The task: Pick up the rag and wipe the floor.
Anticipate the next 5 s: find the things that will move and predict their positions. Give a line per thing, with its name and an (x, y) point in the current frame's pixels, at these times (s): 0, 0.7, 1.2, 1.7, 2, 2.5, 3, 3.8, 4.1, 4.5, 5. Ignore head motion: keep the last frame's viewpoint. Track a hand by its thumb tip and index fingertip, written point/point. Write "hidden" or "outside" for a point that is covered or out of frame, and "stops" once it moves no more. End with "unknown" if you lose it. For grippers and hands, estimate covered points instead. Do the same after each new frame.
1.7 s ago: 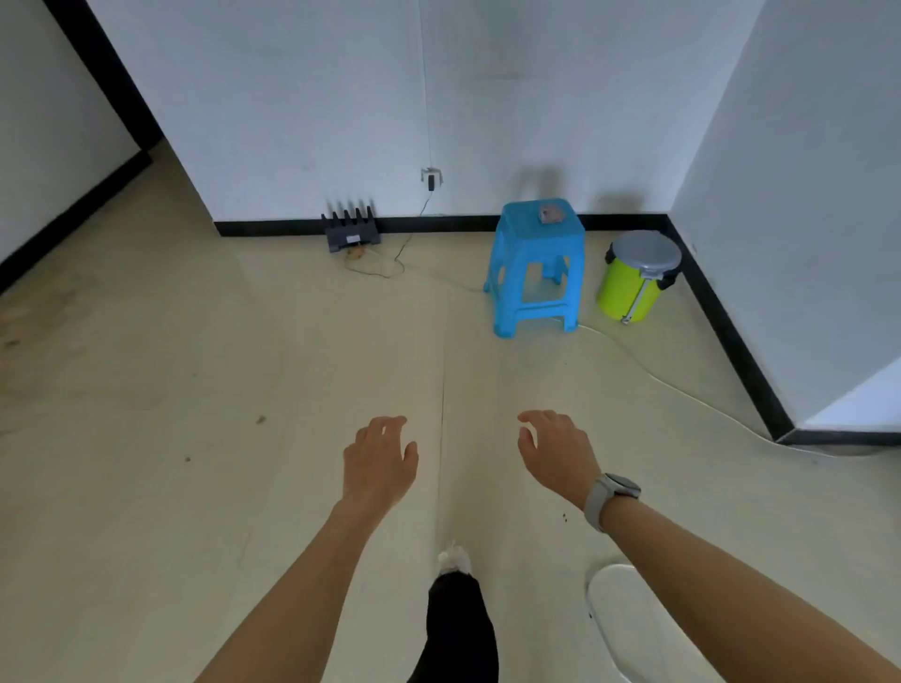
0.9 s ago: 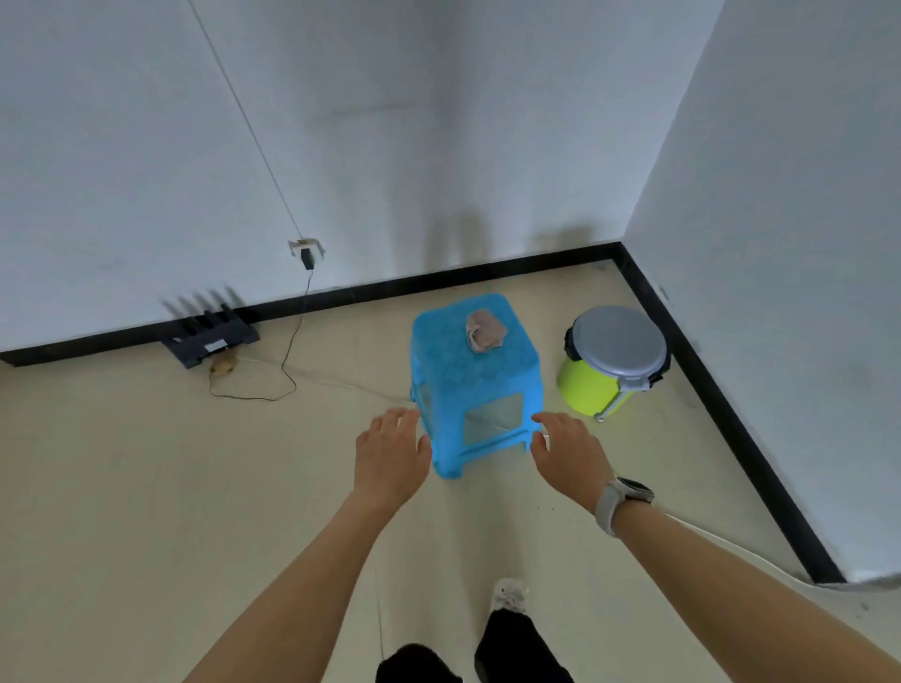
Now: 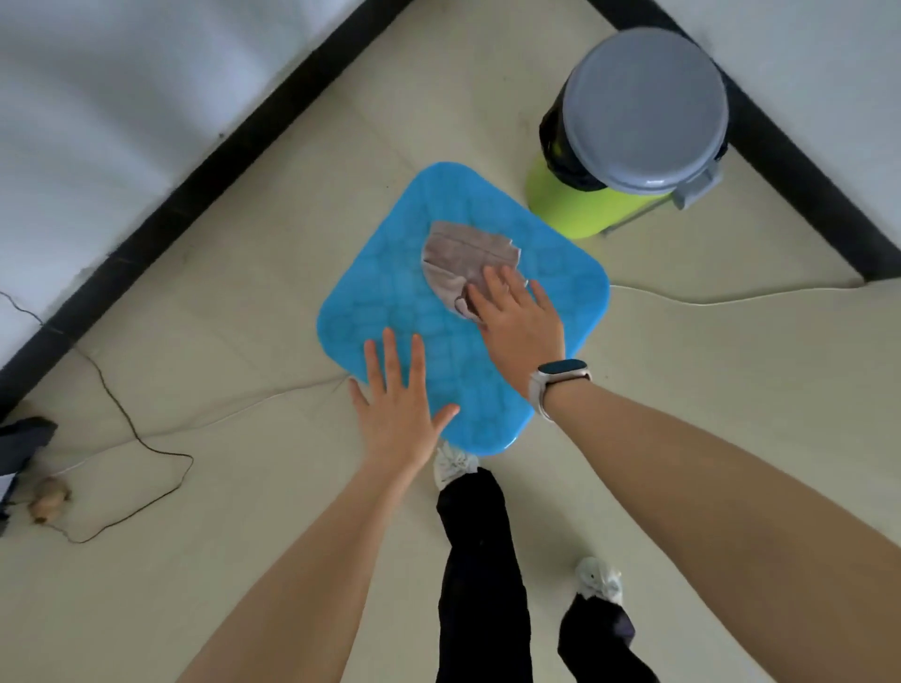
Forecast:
small grey-mauve rag: (469, 266) outside outside outside outside hidden outside outside outside outside outside
left hand: (455, 401)/(412, 332) outside/(857, 641) outside outside unknown
right hand: (487, 338)/(479, 301) outside outside outside outside unknown

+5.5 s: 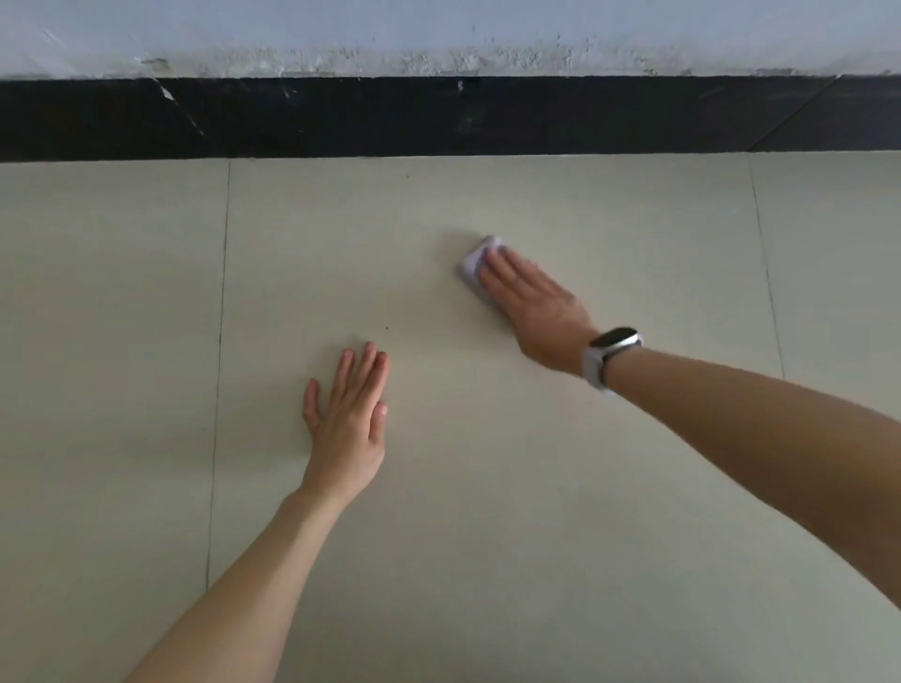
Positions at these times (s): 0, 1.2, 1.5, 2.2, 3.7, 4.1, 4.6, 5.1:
small grey-mauve rag: (486, 266) (624, 191) (592, 269) (500, 472) outside (896, 380) outside (866, 206)
left hand: (378, 402)/(384, 355) (375, 394)/(347, 359) (358, 381)/(344, 344) (413, 445)/(388, 402) (672, 468)/(644, 412) (839, 416)/(839, 345) (714, 297)/(697, 251) (709, 298)/(678, 258)
right hand: (536, 252)/(527, 205) (601, 221)/(619, 182) (563, 304)/(577, 262) (493, 539)/(478, 485) outside (871, 415)/(866, 365) outside (874, 273)/(864, 198)

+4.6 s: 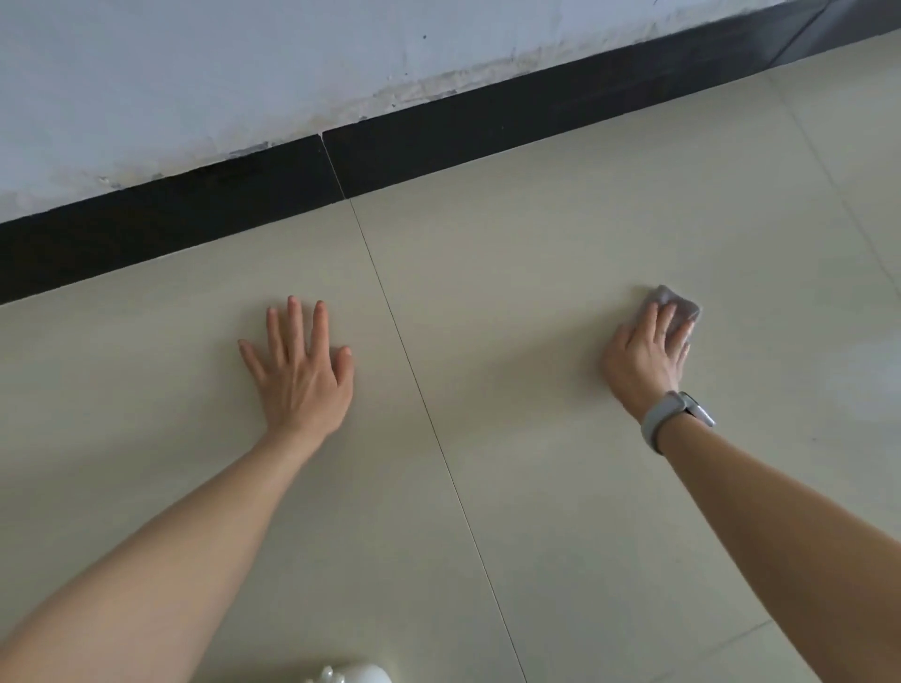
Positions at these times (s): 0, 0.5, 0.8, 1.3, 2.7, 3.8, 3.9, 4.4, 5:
small grey-mauve rag: (672, 313) (459, 219) (509, 187) (474, 177) (718, 189) (648, 388) (677, 379) (652, 449) (781, 442)
left hand: (343, 350)/(319, 308) (346, 349)/(322, 314) (347, 350)/(323, 315) (343, 347)/(313, 316) (530, 357)/(502, 321) (577, 389)/(554, 352) (574, 391)/(551, 351) (602, 386)/(576, 347) (685, 427)/(677, 379)
right hand: (628, 329)/(655, 295) (487, 278)/(454, 213) (476, 214)/(495, 171) (501, 225)/(466, 175) (721, 235)/(699, 186) (669, 443)/(634, 397) (706, 428)/(668, 385) (668, 496)/(635, 456) (784, 490)/(762, 442)

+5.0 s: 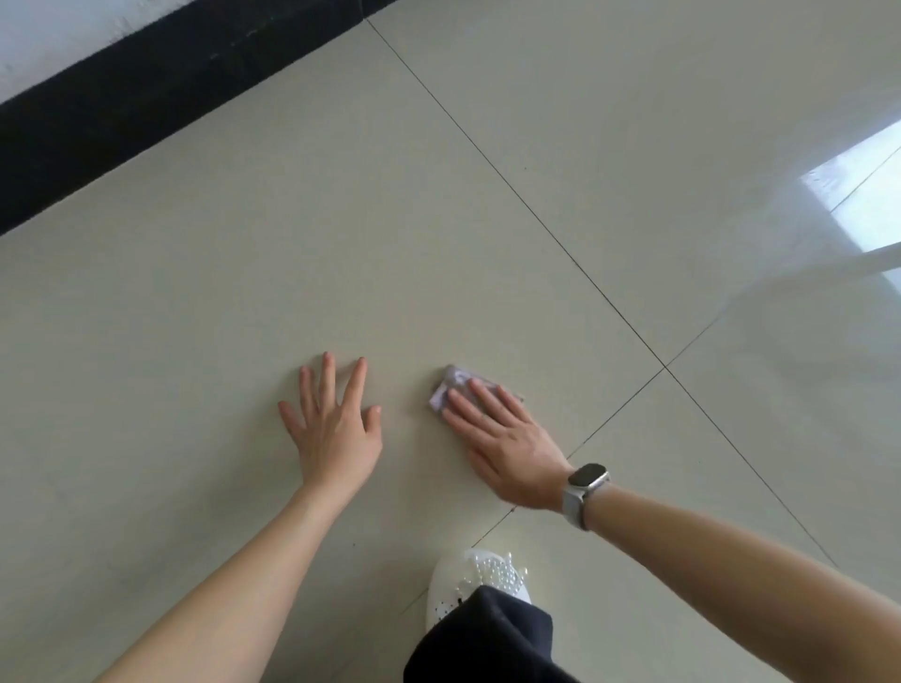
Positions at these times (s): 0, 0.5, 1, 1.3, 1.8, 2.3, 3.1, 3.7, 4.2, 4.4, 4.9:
small grey-mauve rag: (463, 393) (667, 303) (704, 292) (679, 278) (674, 268) (494, 87) (495, 118) (425, 146) (531, 56) (517, 169) (594, 190)
left hand: (373, 407)/(356, 359) (445, 379)/(434, 330) (493, 234)/(495, 179) (512, 35)/outside (489, 153)/(506, 104) (397, 74)/(399, 50) (447, 62)/(459, 51) (401, 54)/(401, 46) (450, 77)/(445, 47) (458, 70)/(445, 50) (588, 94)/(594, 63)
right hand: (469, 443)/(446, 398) (642, 329)/(655, 289) (657, 309)/(692, 279) (624, 288)/(663, 262) (631, 282)/(661, 258) (459, 100)/(482, 74) (470, 138)/(474, 118) (437, 178)/(412, 153) (535, 95)/(520, 65) (551, 194)/(514, 170) (627, 217)/(594, 198)

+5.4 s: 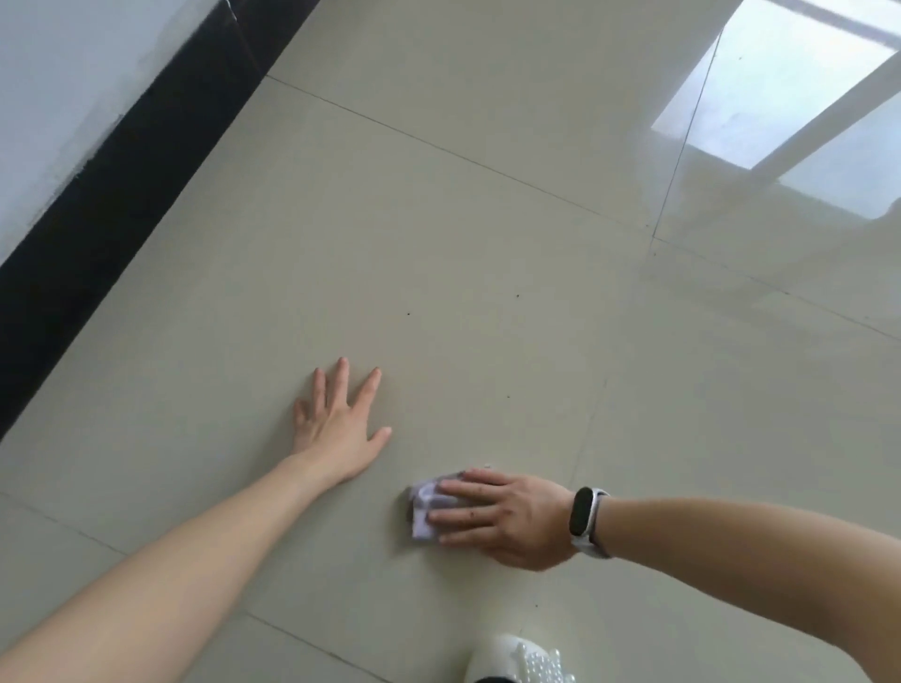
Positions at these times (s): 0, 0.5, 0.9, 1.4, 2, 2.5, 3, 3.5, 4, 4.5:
small grey-mauve rag: (439, 508) (532, 338) (589, 253) (487, 193) (401, 170) (256, 238) (230, 209) (370, 254) (502, 152) (628, 110)
left hand: (389, 421)/(372, 362) (432, 375)/(414, 330) (401, 273)/(391, 224) (327, 273)/(303, 230) (270, 272)/(240, 246) (177, 299)/(161, 289) (178, 291)/(161, 288) (315, 214)/(293, 197) (430, 225)/(419, 205) (535, 183)/(541, 147)
right hand: (482, 535)/(441, 521) (522, 387)/(504, 352) (556, 276)/(564, 243) (472, 223)/(468, 192) (395, 186)/(393, 165) (291, 250)/(251, 237) (266, 231)/(219, 218) (406, 278)/(364, 263) (517, 192)/(489, 145) (625, 134)/(615, 103)

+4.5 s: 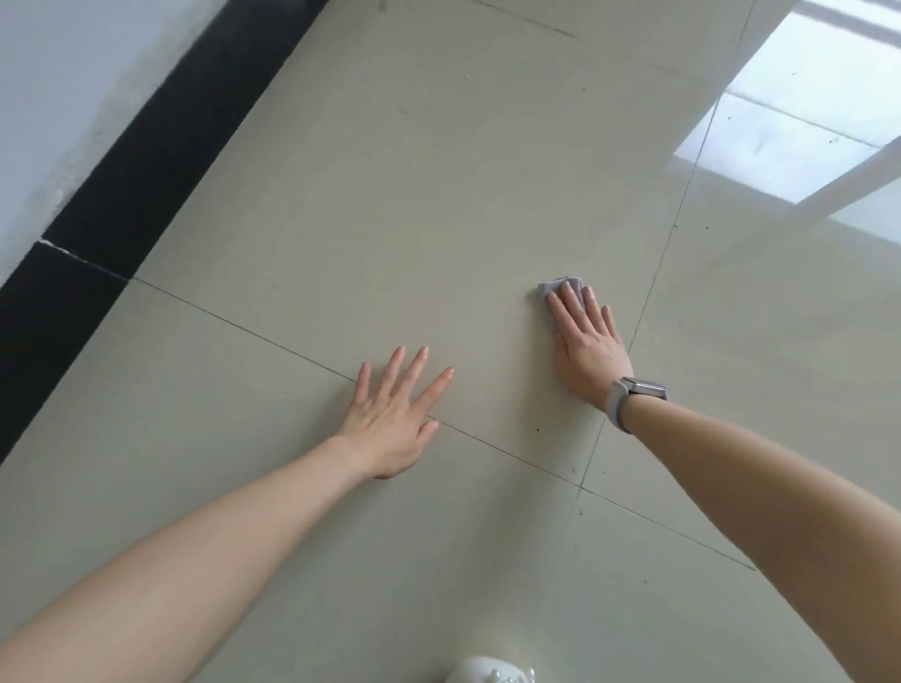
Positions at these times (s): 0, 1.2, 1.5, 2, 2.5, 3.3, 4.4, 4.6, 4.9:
small grey-mauve rag: (565, 300) (499, 207) (295, 314) (232, 297) (289, 214) (369, 101) (627, 127) (631, 171) (672, 195)
left hand: (435, 413)/(447, 360) (318, 268)/(310, 214) (219, 268)/(205, 248) (169, 227)/(192, 230) (208, 211)/(222, 209) (283, 207)/(272, 180) (499, 184)/(484, 143) (556, 206)/(550, 160) (546, 208)/(548, 168)
right hand: (561, 330)/(550, 288) (489, 247)/(490, 188) (334, 333)/(290, 318) (260, 326)/(209, 310) (303, 256)/(263, 223) (402, 134)/(351, 105) (654, 173)/(615, 122) (650, 216)/(610, 170) (713, 228)/(646, 198)

